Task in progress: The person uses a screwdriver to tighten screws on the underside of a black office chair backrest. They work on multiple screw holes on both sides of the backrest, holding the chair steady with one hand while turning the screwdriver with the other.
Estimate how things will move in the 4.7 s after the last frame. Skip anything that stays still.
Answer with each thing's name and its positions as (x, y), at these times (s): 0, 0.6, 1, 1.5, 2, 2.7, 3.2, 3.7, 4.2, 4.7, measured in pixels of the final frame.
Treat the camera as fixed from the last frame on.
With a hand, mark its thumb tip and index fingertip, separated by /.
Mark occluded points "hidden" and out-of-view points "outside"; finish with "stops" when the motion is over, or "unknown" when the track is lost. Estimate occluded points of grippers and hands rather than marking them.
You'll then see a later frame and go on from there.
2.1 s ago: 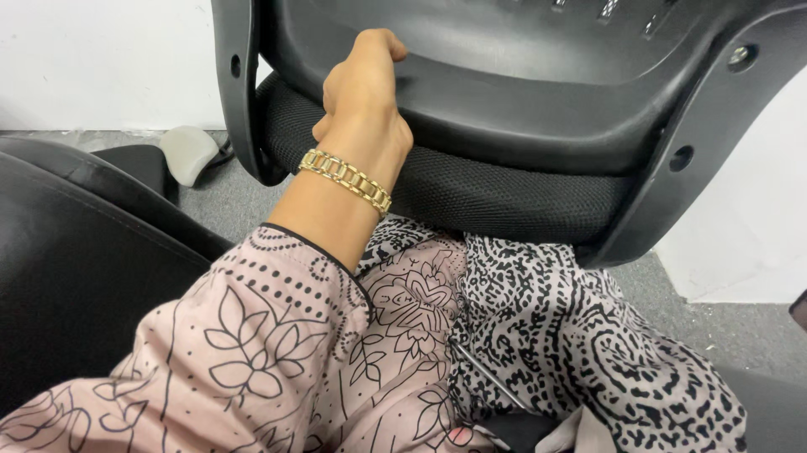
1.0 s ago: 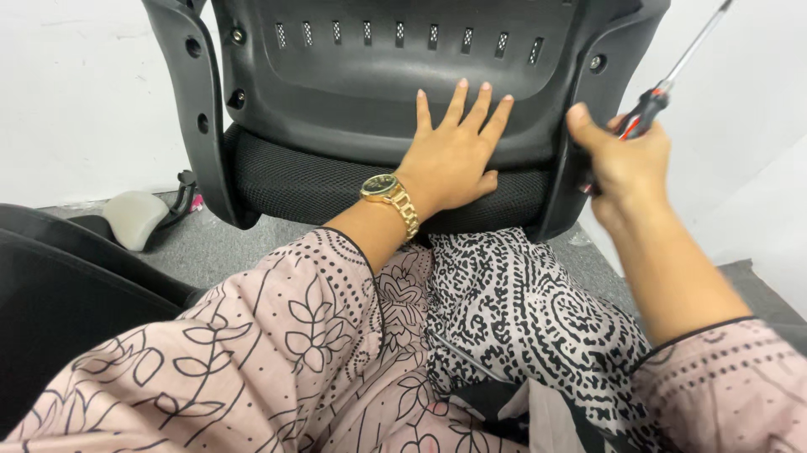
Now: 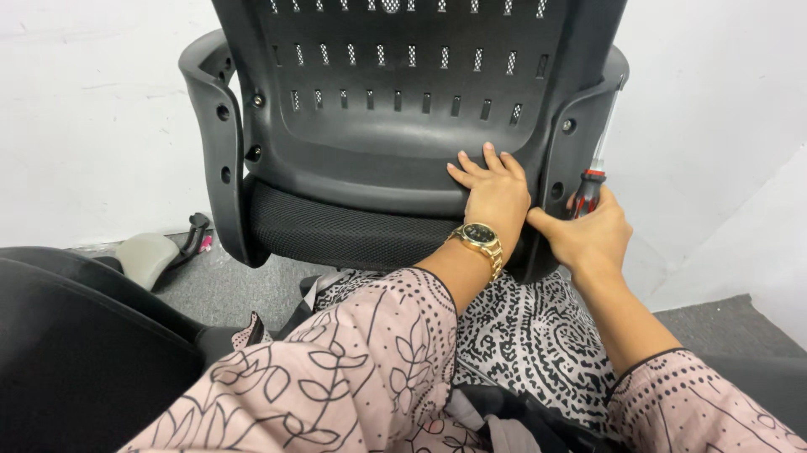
red and black screwdriver: (593, 179) (624, 187) (689, 204) (659, 206) (646, 212) (616, 209) (563, 224) (572, 217) (572, 209) (597, 180)
black office chair: (397, 138) (412, 141) (430, 153) (440, 156) (433, 152) (382, 158) stops
left hand: (501, 204)/(500, 151) (514, 209)/(520, 157) (507, 128)/(501, 109) (347, 146)/(306, 116) (494, 237)/(484, 160) (522, 134)/(512, 121) (549, 121)/(550, 119) (560, 123)/(562, 118) (560, 127)/(556, 116) (551, 133)/(549, 116)
right hand: (533, 213)/(572, 210) (554, 220)/(601, 223) (612, 210)/(643, 225) (589, 216)/(626, 230) (595, 214)/(615, 239) (620, 225)/(585, 222) (570, 237)/(545, 240) (586, 229)/(552, 229) (590, 219)/(557, 223) (594, 181)/(601, 212)

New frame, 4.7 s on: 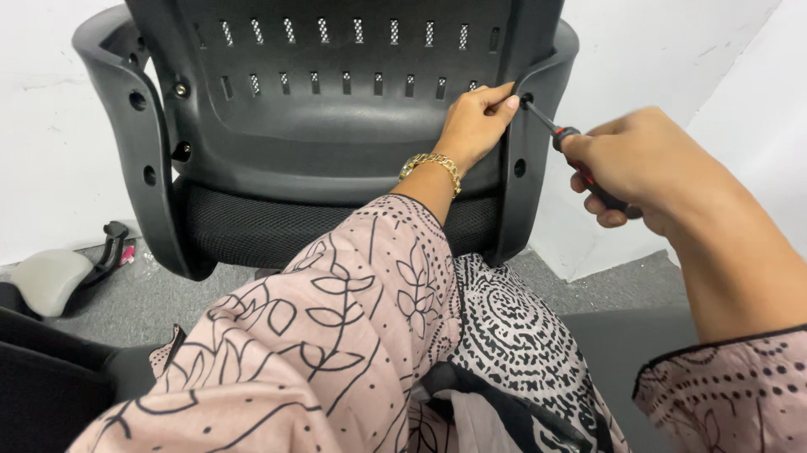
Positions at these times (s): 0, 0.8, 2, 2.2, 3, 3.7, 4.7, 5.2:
red and black screwdriver: (566, 138) (566, 129) (555, 138) (554, 137) (575, 124) (552, 156) (532, 151) (529, 168)
left hand: (514, 101)/(510, 85) (521, 105)/(521, 87) (523, 102)/(526, 90) (518, 102)/(517, 87) (504, 108)/(520, 88) (573, 107)/(581, 128) (604, 125)/(589, 147) (535, 91)/(542, 128)
right hand: (564, 139)/(572, 170) (572, 139)/(575, 141) (571, 154)/(551, 137) (574, 141)/(549, 146) (572, 143)/(599, 155) (596, 160)/(541, 171) (753, 101)/(702, 66) (567, 185)/(519, 200)

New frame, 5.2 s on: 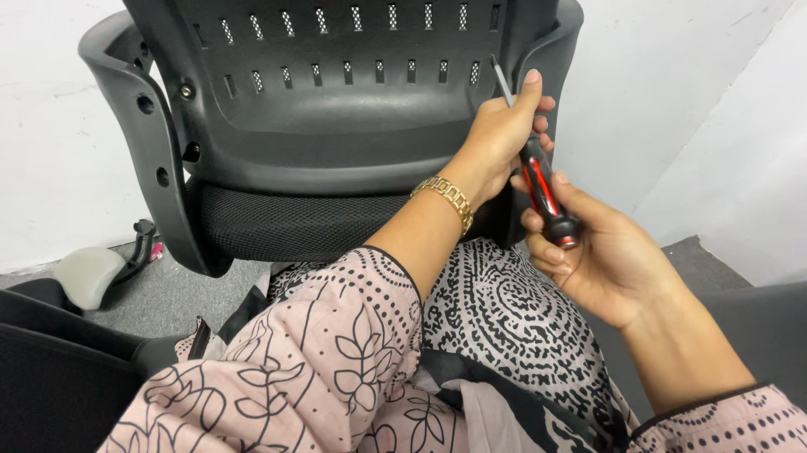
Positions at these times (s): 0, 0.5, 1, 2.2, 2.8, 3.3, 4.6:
red and black screwdriver: (531, 151) (551, 167) (551, 140) (555, 109) (553, 133) (553, 125) (553, 124)
left hand: (537, 68)/(546, 107) (528, 92)/(523, 66) (530, 86)/(521, 69) (523, 79)/(523, 67) (537, 84)/(516, 67) (533, 81)/(519, 68) (527, 80)/(514, 68)
right hand: (569, 169)/(518, 186) (565, 197)/(536, 203) (584, 159)/(555, 175) (572, 130)/(568, 109) (580, 138)/(536, 166) (566, 130)/(555, 165) (564, 127)/(560, 159)

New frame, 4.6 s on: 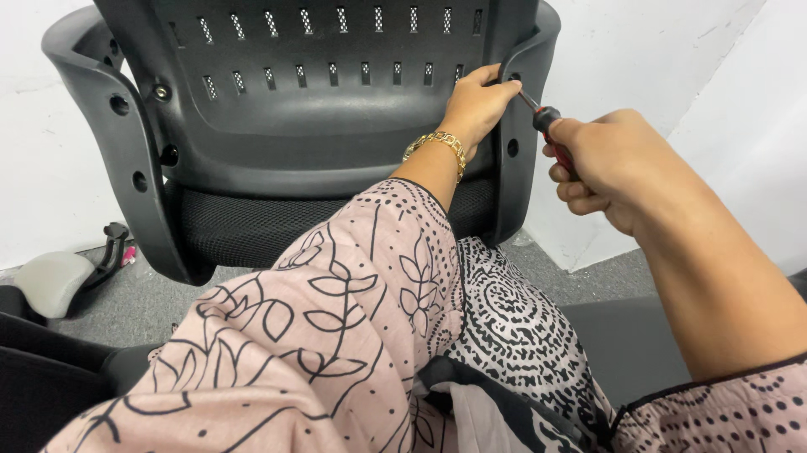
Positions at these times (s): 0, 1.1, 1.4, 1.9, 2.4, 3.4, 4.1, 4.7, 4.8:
red and black screwdriver: (547, 121) (530, 141) (538, 125) (542, 128) (549, 119) (563, 100) (555, 112) (544, 104) (548, 110)
left hand: (517, 81)/(504, 71) (522, 90)/(506, 77) (527, 83)/(506, 72) (524, 83)/(502, 70) (521, 81)/(509, 75) (493, 104)/(509, 67) (500, 84)/(504, 76) (496, 97)/(509, 67) (496, 102)/(509, 67)
right hand: (557, 124)/(554, 155) (554, 159)/(517, 162) (561, 125)/(527, 130) (540, 139)/(558, 167) (563, 131)/(562, 153) (612, 92)/(584, 135) (577, 161)/(607, 143) (556, 124)/(587, 151) (554, 134)/(588, 156)

